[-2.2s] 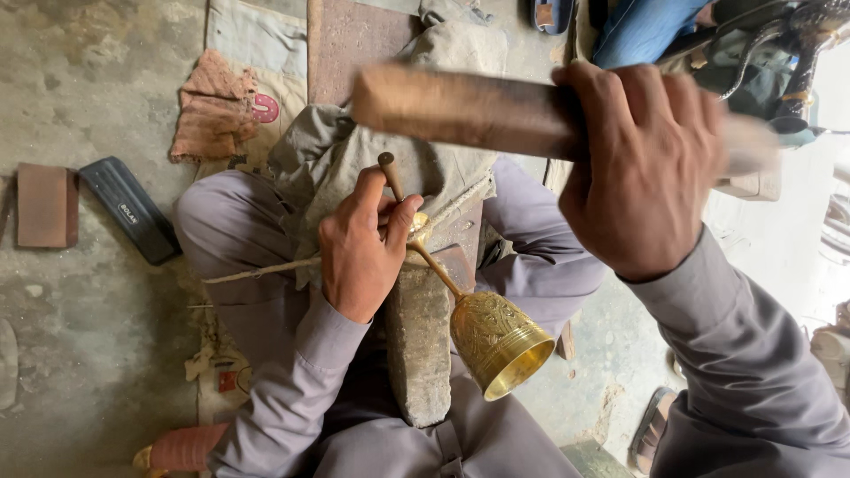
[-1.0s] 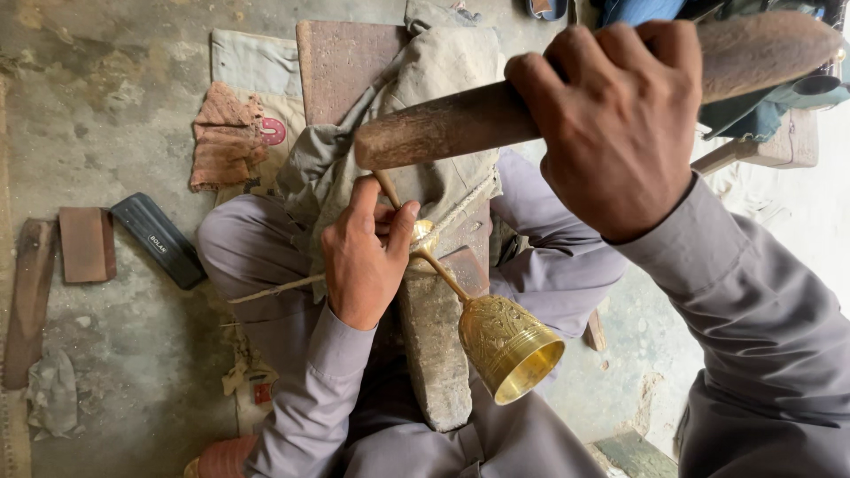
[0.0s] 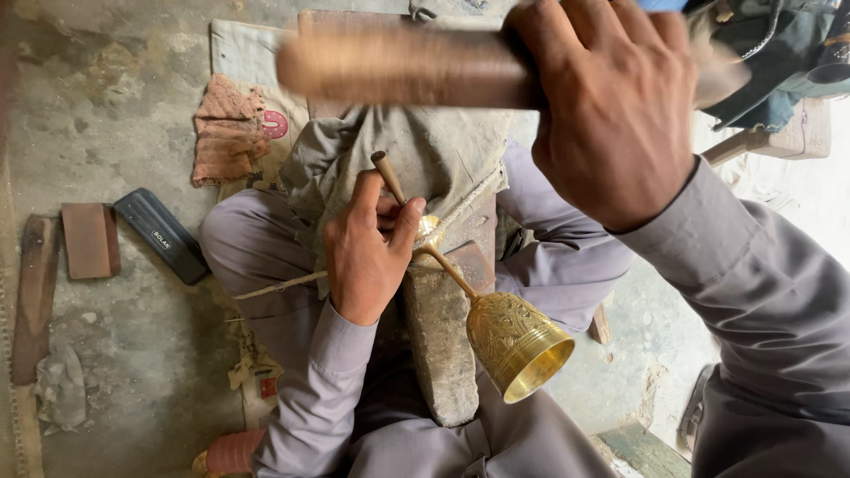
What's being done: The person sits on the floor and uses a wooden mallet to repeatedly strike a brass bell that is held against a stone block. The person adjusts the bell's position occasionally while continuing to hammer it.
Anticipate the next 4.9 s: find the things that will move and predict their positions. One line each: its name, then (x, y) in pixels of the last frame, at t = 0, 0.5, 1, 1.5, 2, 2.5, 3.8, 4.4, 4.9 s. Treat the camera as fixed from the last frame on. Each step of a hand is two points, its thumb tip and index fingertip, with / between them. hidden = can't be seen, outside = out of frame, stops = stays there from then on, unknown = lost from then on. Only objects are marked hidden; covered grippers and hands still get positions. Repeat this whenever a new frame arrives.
wooden mallet stick: (511, 72) (512, 70) (510, 77) (525, 88) (592, 108) (538, 122) (507, 98) (490, 115) (569, 137)
small metal chisel: (394, 185) (394, 183) (397, 183) (399, 186) (399, 190) (401, 194) (375, 212) (377, 210) (387, 208)
left hand: (421, 200)/(393, 194) (423, 201)/(394, 193) (423, 202)/(396, 197) (424, 202)/(397, 199) (423, 205)/(397, 202) (421, 207)/(398, 201) (402, 215)/(377, 225) (404, 217)/(381, 226) (409, 219)/(386, 204)
right hand: (559, 72)/(545, 64) (560, 79)/(532, 56) (560, 81)/(528, 65) (558, 87)/(533, 60) (565, 104)/(545, 89) (593, 130)/(554, 109) (525, 108)/(499, 103) (532, 109)/(512, 104) (616, 145)/(591, 118)

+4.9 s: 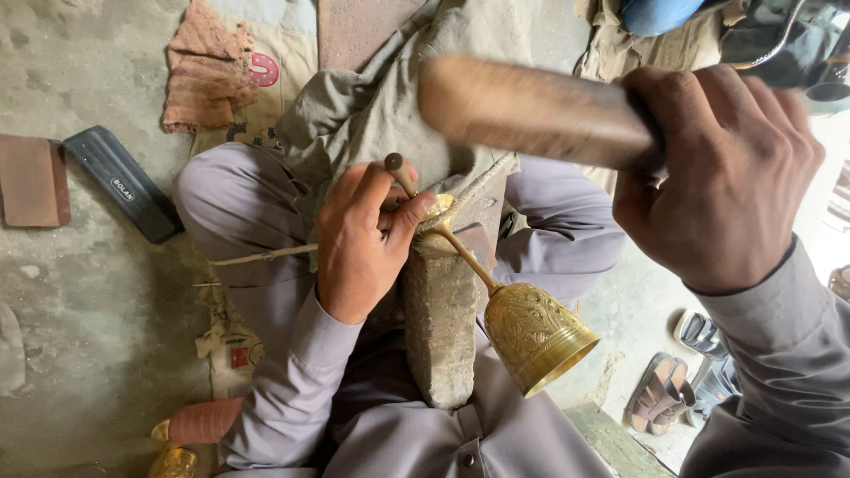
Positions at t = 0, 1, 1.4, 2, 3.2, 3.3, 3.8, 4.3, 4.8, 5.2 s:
wooden mallet stick: (618, 126) (644, 165) (640, 138) (631, 151) (632, 154) (677, 126) (648, 214) (630, 214) (619, 119) (629, 122)
small metal chisel: (406, 183) (448, 190) (450, 187) (450, 191) (458, 190) (456, 192) (423, 167) (473, 157) (468, 148) (466, 145)
left hand: (430, 198)/(406, 178) (457, 210)/(447, 178) (457, 207)/(449, 174) (457, 213)/(447, 175) (460, 210)/(462, 174) (459, 211)/(459, 175) (445, 184)/(426, 160) (475, 188)/(472, 146) (468, 183)/(461, 142) (469, 182)/(463, 138)
right hand: (666, 141)/(649, 109) (645, 162)/(633, 131) (650, 167)/(661, 120) (631, 174)/(643, 122) (643, 162)/(655, 116) (636, 164)/(664, 120) (650, 231)/(663, 190) (596, 244)/(623, 213) (621, 167)/(631, 111) (634, 152)/(624, 108)

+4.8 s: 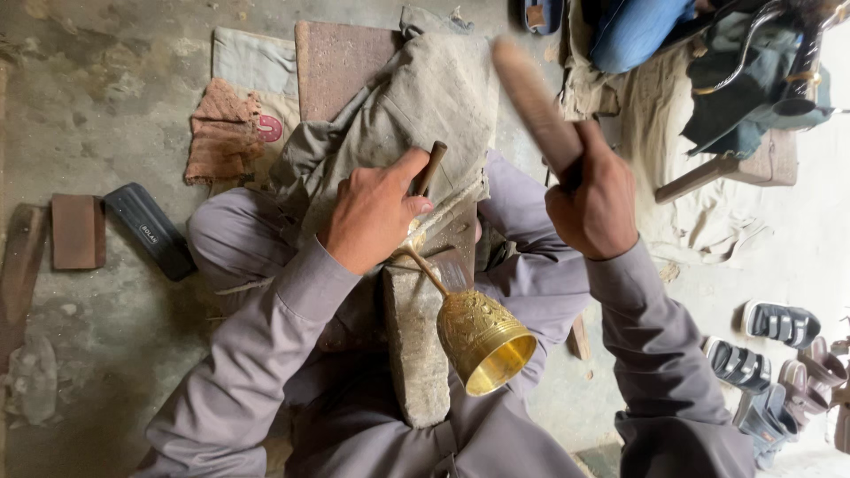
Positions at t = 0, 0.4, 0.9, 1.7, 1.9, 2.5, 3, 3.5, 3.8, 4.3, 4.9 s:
wooden mallet stick: (558, 139) (564, 141) (559, 148) (562, 125) (572, 139) (562, 114) (569, 133) (568, 122) (528, 95) (527, 119) (561, 272)
small metal chisel: (429, 174) (427, 172) (428, 173) (424, 170) (422, 173) (422, 170) (417, 174) (394, 185) (386, 194) (382, 192) (379, 214)
left hand: (432, 204)/(422, 170) (433, 204)/(424, 166) (433, 201)/(423, 165) (432, 200)/(418, 162) (430, 202)/(419, 161) (427, 201)/(420, 152) (423, 205)/(412, 161) (412, 202)/(385, 185) (407, 205)/(381, 197) (403, 203)/(379, 195) (392, 228)/(370, 217)
right hand: (568, 180)/(565, 132) (574, 166)/(557, 129) (574, 160)/(555, 130) (582, 144)/(558, 110) (584, 146)/(558, 120) (574, 137)/(560, 96) (576, 141)/(556, 118) (592, 118)/(571, 93) (527, 122)/(519, 61) (530, 119)/(509, 100) (537, 344)/(542, 297)

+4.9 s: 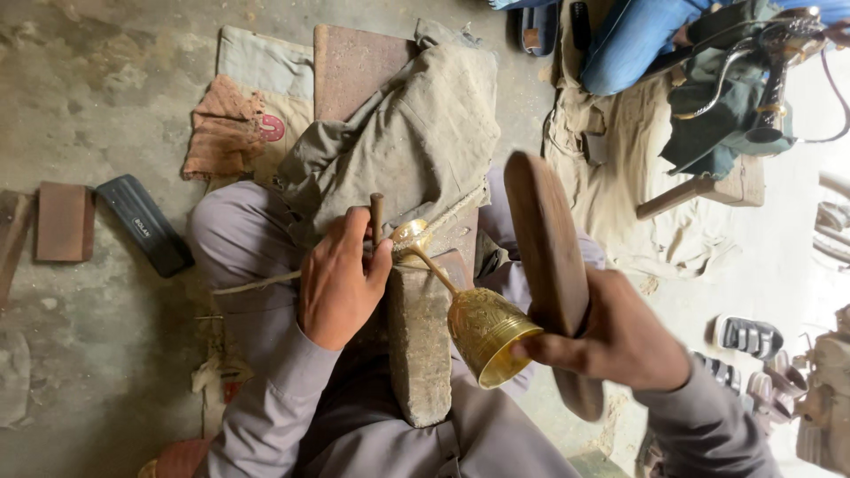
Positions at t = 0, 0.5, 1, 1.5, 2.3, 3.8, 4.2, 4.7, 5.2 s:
wooden mallet stick: (555, 281) (539, 329) (576, 213) (566, 172) (549, 161) (568, 162) (543, 100) (535, 95) (530, 95)
small metal chisel: (377, 224) (384, 216) (445, 175) (444, 177) (439, 172) (417, 167) (403, 180) stops
left hand: (389, 239)/(368, 227) (394, 240)/(374, 224) (449, 206)/(437, 176) (445, 206)/(440, 169) (445, 201)/(437, 165) (421, 190)/(413, 158) (419, 200)/(396, 177) stops
right hand: (534, 353)/(537, 307) (517, 368)/(506, 325) (561, 254)/(575, 194) (575, 205)/(566, 161) (572, 182)/(551, 146) (576, 169)/(556, 139) (565, 122)/(545, 81) (548, 112)/(529, 83) (556, 122)/(539, 77)

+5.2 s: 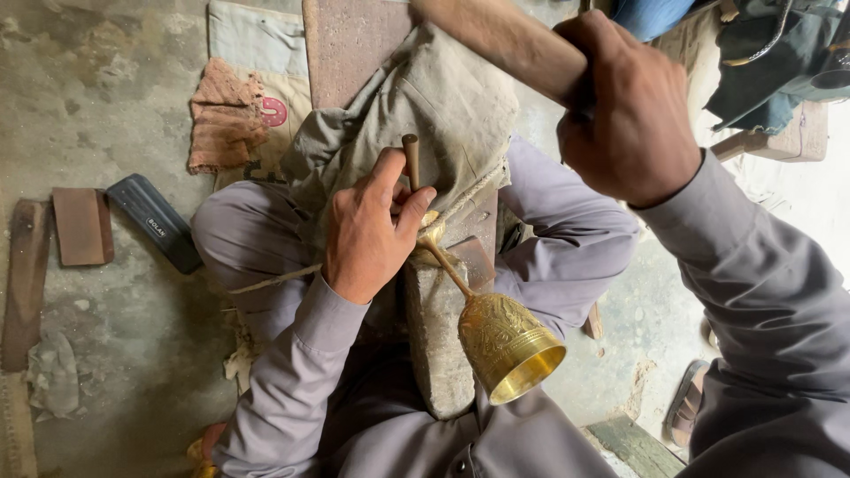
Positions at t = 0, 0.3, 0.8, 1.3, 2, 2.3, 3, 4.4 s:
wooden mallet stick: (558, 69) (599, 113) (599, 117) (561, 138) (528, 79) (535, 80) (578, 110) (546, 80)
left hand: (433, 190)/(408, 173) (431, 192)/(404, 174) (432, 202)/(413, 173) (422, 207)/(401, 184) (423, 201)/(401, 176) stops
right hand: (588, 101)/(569, 46) (585, 117)/(567, 90) (613, 153)/(596, 84) (596, 155)/(554, 105) (566, 123)/(552, 57) (562, 114)/(552, 59) (574, 116)/(553, 63) (574, 99)/(561, 54)

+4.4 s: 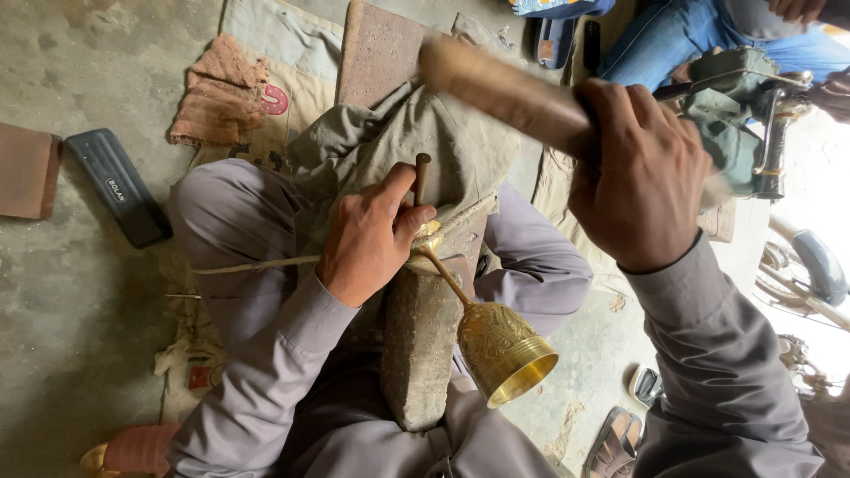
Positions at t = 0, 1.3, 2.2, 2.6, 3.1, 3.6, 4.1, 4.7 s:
wooden mallet stick: (571, 122) (519, 339) (553, 341) (581, 325) (474, 339) (468, 317) (596, 247) (589, 167)
small metal chisel: (420, 186) (422, 183) (311, 196) (323, 198) (384, 191) (413, 192) (426, 159) (469, 170)
engraved brass bell-shaped goblet: (493, 337) (493, 337) (475, 296) (503, 312) (504, 322) stops
left hand: (435, 207)/(414, 183) (422, 195)/(412, 180) (329, 210)/(327, 193) (332, 213)/(325, 200) (388, 214)/(373, 195) (427, 206)/(406, 193) (445, 187)/(426, 158) (471, 195)/(466, 160)
right hand: (590, 143)/(590, 103) (516, 330)/(536, 303) (495, 331)/(498, 286) (516, 337)/(529, 296) (479, 284)/(483, 283) (459, 317)/(466, 290) (562, 276)/(566, 247) (565, 235)/(589, 186)

